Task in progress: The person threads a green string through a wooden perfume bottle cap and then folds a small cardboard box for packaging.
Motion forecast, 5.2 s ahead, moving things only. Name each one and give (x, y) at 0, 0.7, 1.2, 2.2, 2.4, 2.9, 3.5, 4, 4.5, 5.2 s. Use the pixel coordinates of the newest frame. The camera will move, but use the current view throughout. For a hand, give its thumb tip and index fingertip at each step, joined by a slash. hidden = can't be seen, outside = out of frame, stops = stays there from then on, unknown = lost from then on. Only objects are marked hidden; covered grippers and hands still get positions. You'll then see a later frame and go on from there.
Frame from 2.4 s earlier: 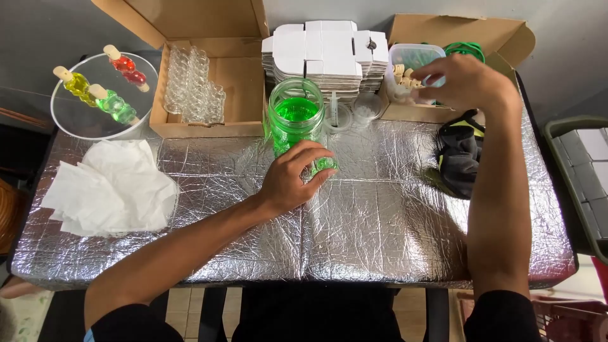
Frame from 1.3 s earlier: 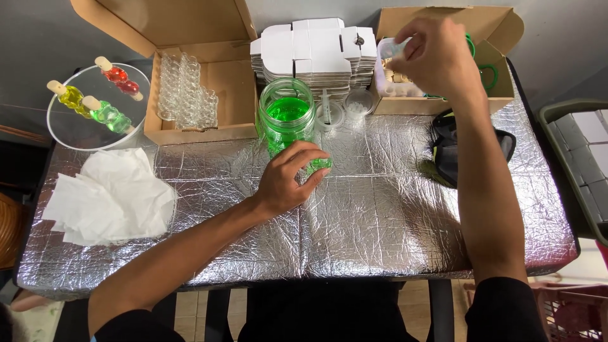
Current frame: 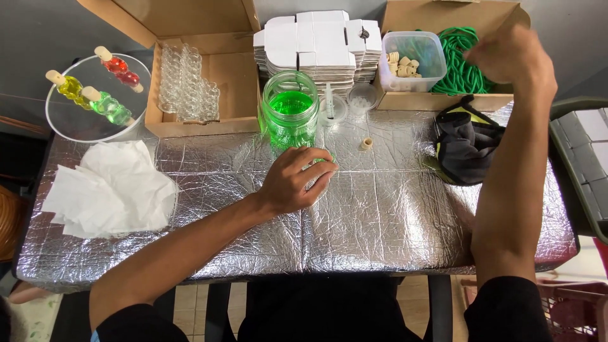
green string: hidden hidden (479, 88) (377, 169) stops

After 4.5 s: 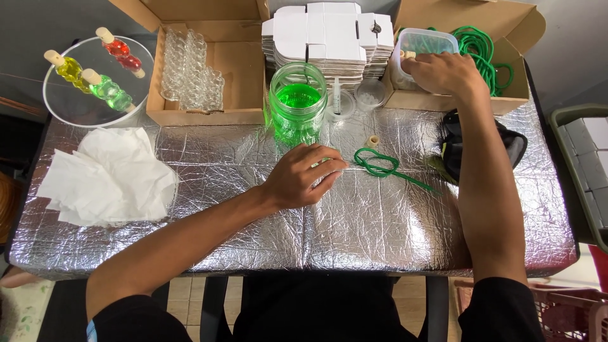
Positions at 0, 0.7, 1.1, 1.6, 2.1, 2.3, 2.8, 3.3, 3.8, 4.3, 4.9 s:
right hand: (406, 60)/(420, 74) (402, 58)/(424, 86) (401, 56)/(444, 69) (412, 53)/(427, 68) (437, 23)/(432, 29) (429, 26)/(435, 69) (397, 53)/(439, 96) (392, 58)/(428, 95) (391, 55)/(433, 95) (386, 65)/(434, 87) (389, 70)/(407, 68)

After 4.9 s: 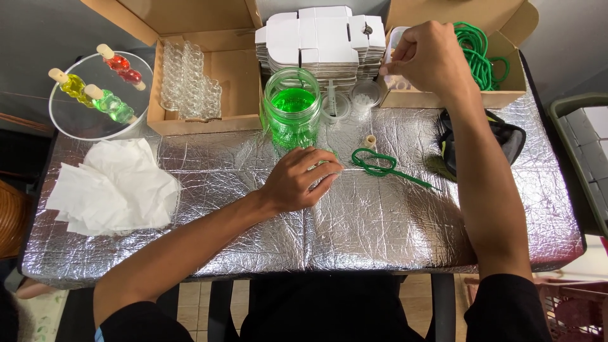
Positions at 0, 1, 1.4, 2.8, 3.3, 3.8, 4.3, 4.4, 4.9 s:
wooden bottle cap: (370, 141) (370, 141) (370, 141) (333, 159) (334, 160) (325, 161) hidden hidden hidden
green string: (381, 166) (381, 166) (381, 166) (381, 166) (385, 168) (371, 172) (366, 181) (360, 185) (356, 186)
left hand: (334, 173)/(340, 168) (331, 168)/(336, 161) (333, 170)/(336, 163) (331, 168)/(333, 156) (332, 169)/(333, 158) (328, 169)/(335, 156) (323, 178)/(331, 163) (325, 171)/(332, 161) (324, 166)/(326, 164)
right hand: (382, 70)/(399, 67) (351, 143)/(348, 141) (358, 131)/(353, 128) (363, 150)/(360, 148) (357, 170)/(367, 160) (371, 155)/(373, 155) (343, 163)/(347, 171) (340, 166)/(343, 173) (337, 162)/(338, 165)

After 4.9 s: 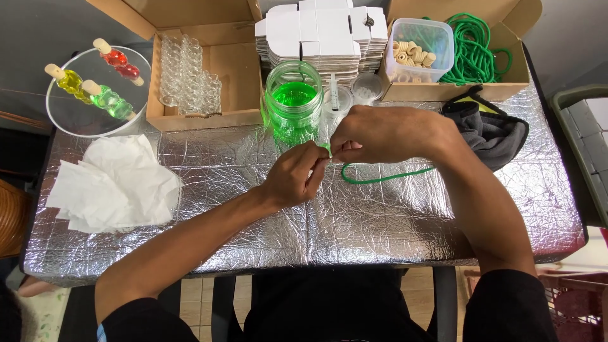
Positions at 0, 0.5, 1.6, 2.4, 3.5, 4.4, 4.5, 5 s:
green string: (359, 181) (360, 189) (356, 181) (356, 180) (356, 181) (354, 202) stops
left hand: (326, 161)/(328, 159) (329, 164)/(332, 162) (321, 157)/(325, 136) (323, 160)/(318, 146) (326, 165)/(327, 149) (323, 158)/(322, 140) stops
right hand: (339, 157)/(341, 160) (351, 162)/(355, 159) (353, 143)/(363, 149) (337, 153)/(343, 156) (340, 150)/(342, 152) (328, 152)/(319, 150) stops

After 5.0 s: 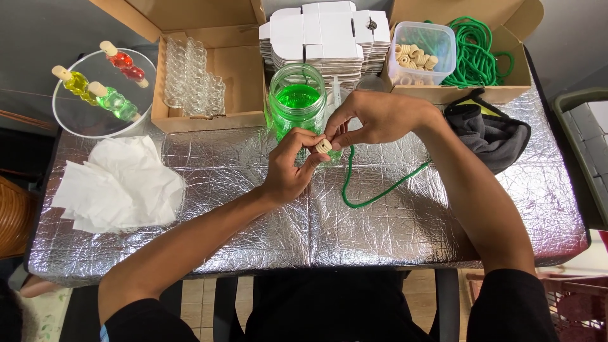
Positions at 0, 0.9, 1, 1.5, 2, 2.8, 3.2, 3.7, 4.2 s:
green string: (356, 205) (354, 199) (354, 198) (352, 197) (352, 197) (353, 197) (354, 190) (353, 193) (350, 200)
left hand: (327, 155)/(320, 143) (324, 151)/(319, 133) (325, 150)/(320, 130) (324, 146)/(320, 126) stops
right hand: (331, 151)/(319, 151) (331, 136)/(331, 142) (330, 134)/(332, 139) (333, 130)/(339, 139) (336, 131)/(346, 142) (332, 132)/(345, 140) (330, 136)/(326, 131) (327, 132)/(330, 129) (327, 130)/(342, 137)

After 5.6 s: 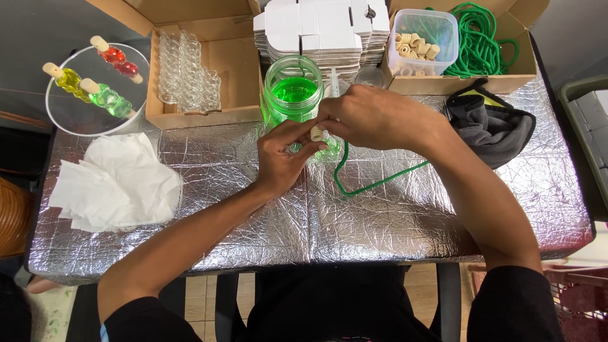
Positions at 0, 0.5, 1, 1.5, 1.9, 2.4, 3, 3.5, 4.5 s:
left hand: (324, 141)/(319, 116) (324, 140)/(320, 121) (328, 147)/(321, 123) stops
right hand: (325, 125)/(329, 127) (323, 140)/(321, 122) (332, 135)/(325, 125) (327, 134)/(324, 121) (333, 136)/(326, 121) (326, 135)/(320, 124) (329, 132)/(325, 123) stops

